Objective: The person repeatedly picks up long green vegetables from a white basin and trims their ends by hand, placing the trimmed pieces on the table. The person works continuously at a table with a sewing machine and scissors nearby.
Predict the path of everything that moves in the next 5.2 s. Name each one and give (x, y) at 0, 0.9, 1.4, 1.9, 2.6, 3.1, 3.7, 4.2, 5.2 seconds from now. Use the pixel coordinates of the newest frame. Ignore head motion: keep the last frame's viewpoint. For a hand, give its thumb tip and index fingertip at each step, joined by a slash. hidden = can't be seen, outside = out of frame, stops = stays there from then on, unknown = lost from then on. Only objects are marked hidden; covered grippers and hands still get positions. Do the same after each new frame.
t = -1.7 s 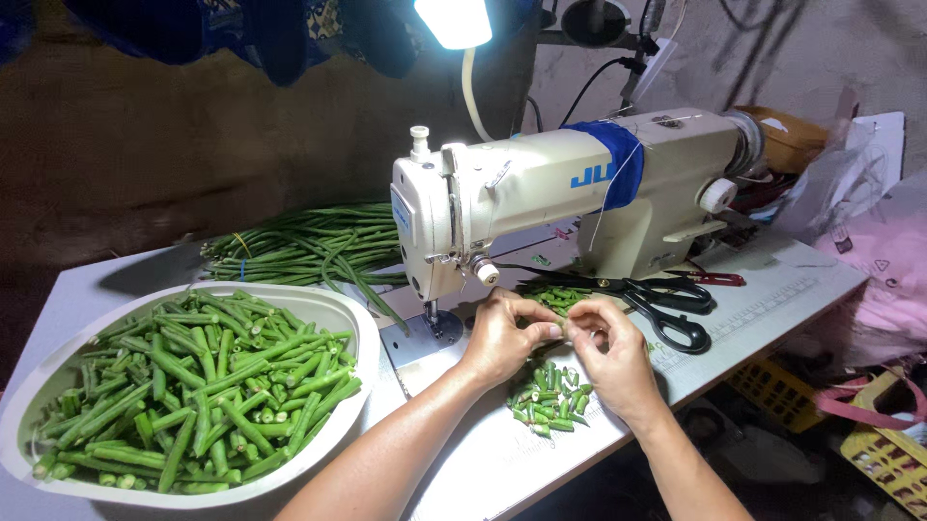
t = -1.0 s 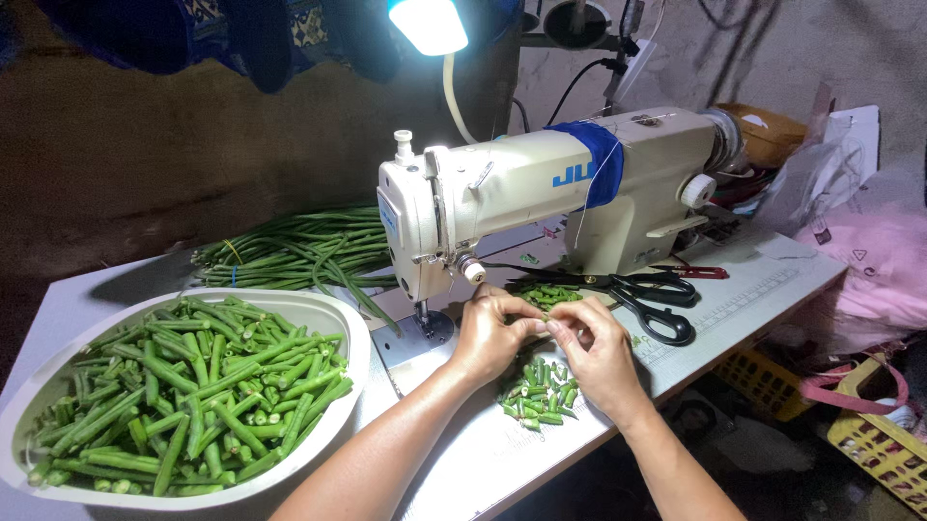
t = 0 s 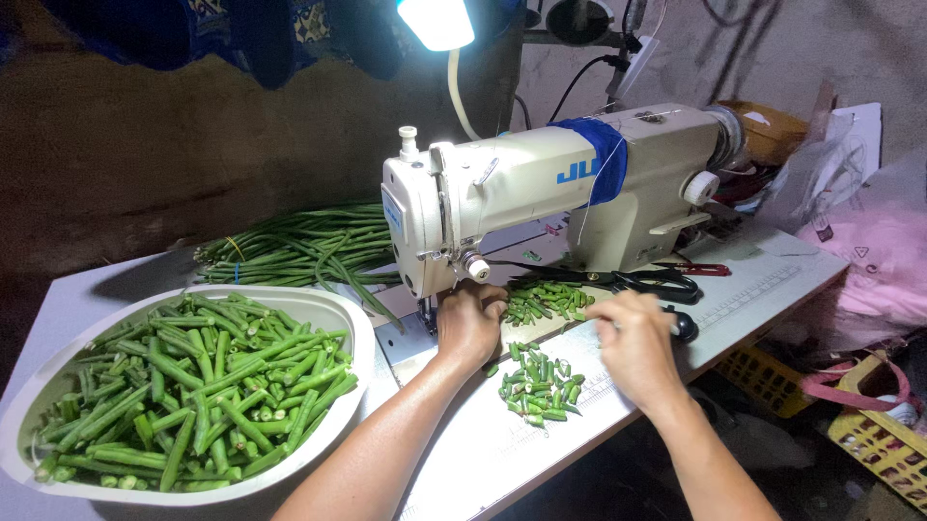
left hand: (503, 303)/(502, 295) (483, 294)/(494, 289) (485, 295)/(496, 293) (490, 293)/(496, 288) (489, 292)/(498, 290) (506, 301)/(518, 295) (551, 344)/(555, 330) (549, 326)/(548, 318) (544, 315)/(543, 303)
right hand: (595, 324)/(583, 318) (518, 350)/(511, 344) (532, 316)/(528, 303) (496, 366)/(496, 362) (548, 397)/(531, 388) (556, 336)/(553, 331) (568, 332)/(567, 327) (563, 331)/(558, 329) (576, 329)/(576, 319)

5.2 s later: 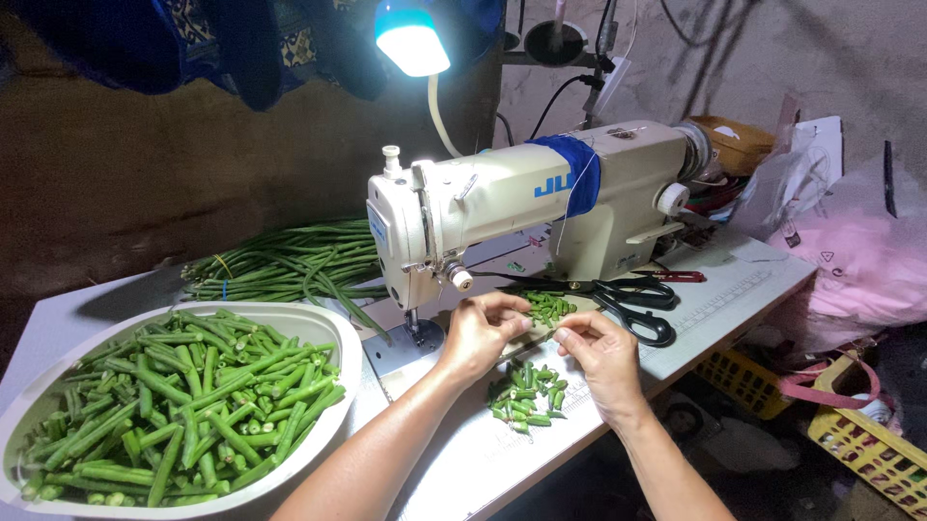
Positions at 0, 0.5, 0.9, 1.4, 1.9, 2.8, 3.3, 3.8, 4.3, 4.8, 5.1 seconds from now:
left hand: (526, 322)/(525, 311) (539, 328)/(544, 320) (543, 338)/(546, 333) (495, 317)/(497, 312) (492, 312)/(498, 306) (537, 340)/(537, 324) (514, 312)/(517, 306) (491, 313)/(489, 301) (493, 310)/(497, 304) (532, 329)/(539, 328) (540, 338)/(542, 331)
right hand: (557, 334)/(557, 325) (550, 336)/(545, 331) (556, 335)/(552, 329) (610, 328)/(604, 323) (597, 348)/(579, 346) (548, 332)/(543, 329) (572, 324)/(571, 326) (612, 327)/(613, 314) (553, 371)/(551, 364) (553, 337)/(556, 339) (553, 328)/(556, 326)

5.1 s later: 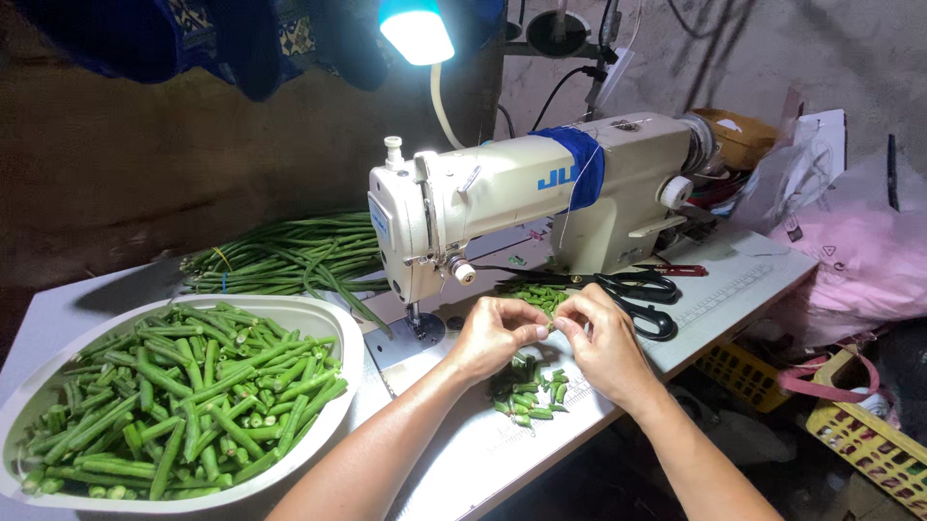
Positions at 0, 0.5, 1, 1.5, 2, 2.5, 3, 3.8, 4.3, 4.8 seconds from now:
short green bean piece: hidden hidden hidden hidden (558, 364) (560, 326) (547, 323) (560, 317) hidden hidden
left hand: (545, 332)/(547, 324) (537, 313)/(540, 314) (498, 301)/(500, 298) (486, 310)/(494, 295) (482, 307)/(489, 296) (526, 316)/(530, 308) (540, 324)/(537, 312) (547, 310)/(549, 304) (488, 297)/(489, 294) (486, 301)/(489, 299)
right hand: (558, 321)/(561, 320) (548, 322)/(548, 322) (597, 319)/(593, 319) (568, 367)/(554, 354) (559, 364)/(558, 358) (560, 340)/(558, 322) (553, 320)/(551, 311) (569, 314)/(566, 317) (617, 323)/(613, 319) (566, 349)/(560, 345)

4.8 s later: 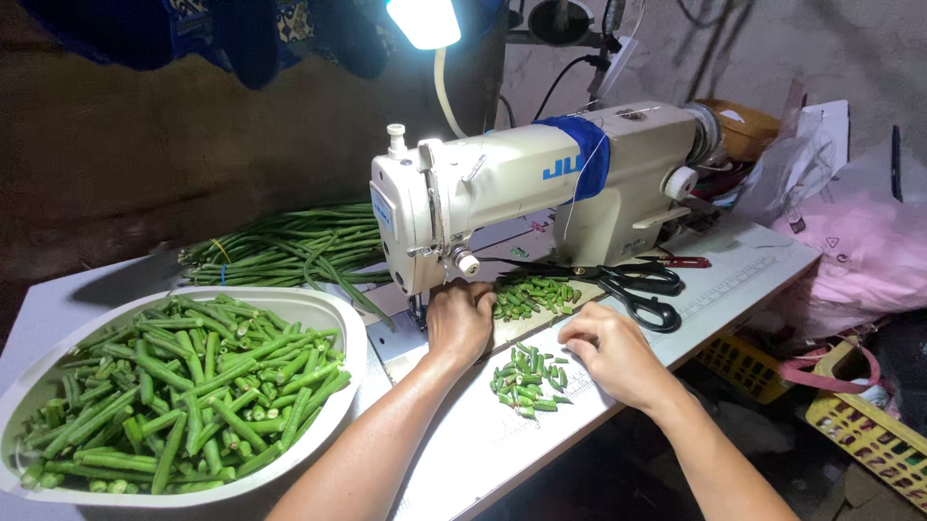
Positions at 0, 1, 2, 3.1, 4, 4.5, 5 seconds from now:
short green bean piece: (561, 359) (552, 319) (556, 317) hidden hidden hidden hidden
left hand: (488, 295)/(491, 293) (546, 316)/(546, 307) (550, 313)/(550, 309) (496, 299)/(496, 294) (491, 298)/(495, 293) (473, 301)/(479, 283) (468, 301)/(475, 286)
right hand: (569, 342)/(563, 338) (556, 319)/(557, 311) (559, 311)/(559, 318) (611, 315)/(616, 312) (565, 373)/(551, 368) (570, 351)/(559, 344) (564, 364)/(562, 366)

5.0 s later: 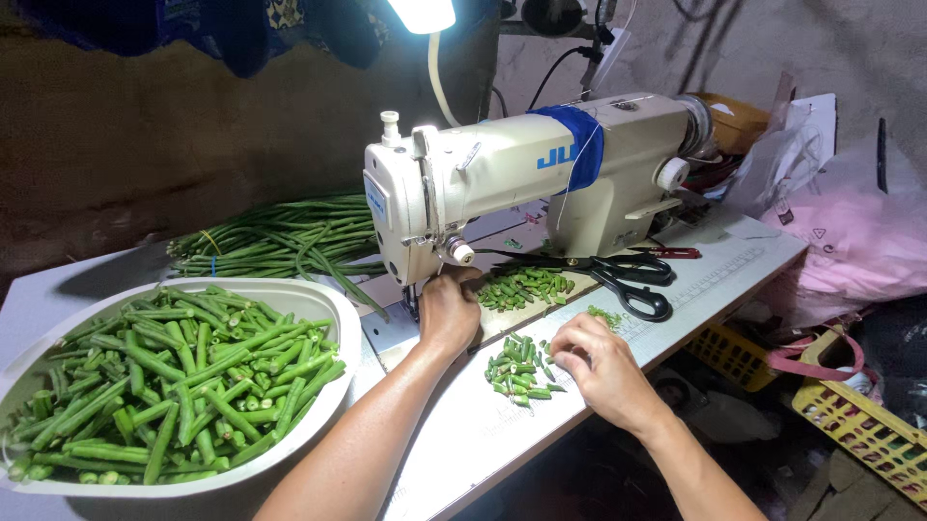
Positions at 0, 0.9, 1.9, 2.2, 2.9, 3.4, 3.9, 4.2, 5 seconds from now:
left hand: (462, 294)/(469, 280) (466, 293)/(474, 277) (468, 294)/(476, 282) (469, 292)/(476, 280) (535, 315)/(541, 311) (545, 317)/(545, 313) (487, 284)/(485, 281) (485, 288)/(485, 281) (481, 290)/(484, 286)
right hand: (558, 356)/(556, 359) (552, 355)/(538, 342) (536, 294)/(530, 278) (527, 336)/(517, 330) (554, 323)/(554, 318) (557, 317)/(559, 316) (600, 318)/(605, 318) (590, 312)/(591, 311) (560, 320)/(557, 324)

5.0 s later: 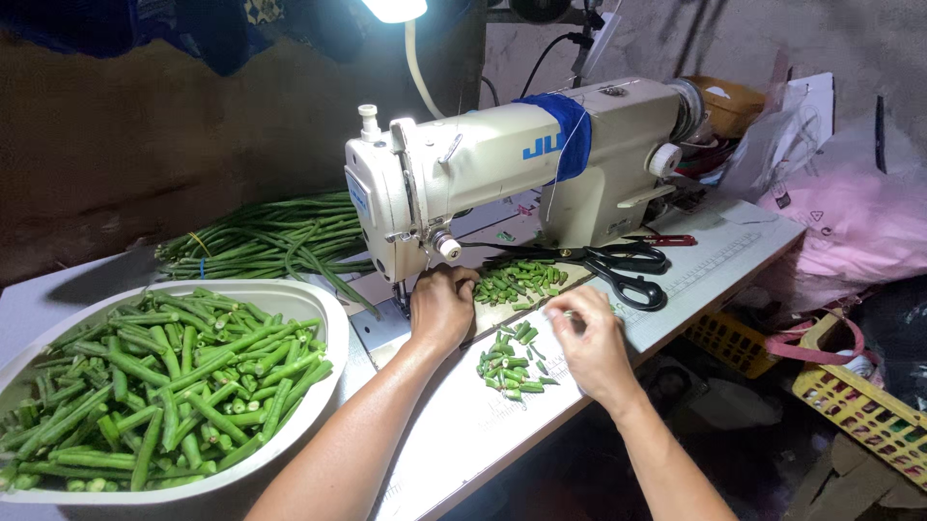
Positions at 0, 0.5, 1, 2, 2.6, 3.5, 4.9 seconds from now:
left hand: (470, 284)/(473, 280) (458, 282)/(467, 272) (455, 283)/(464, 273) (458, 284)/(466, 276) (459, 284)/(469, 277) (459, 283)/(469, 274) (499, 295)/(500, 289)
right hand: (549, 313)/(546, 318) (593, 297)/(586, 292) (596, 293)/(588, 300) (537, 304)/(526, 301) (543, 347)/(533, 333) (515, 291)/(513, 271) (517, 295)/(508, 299)

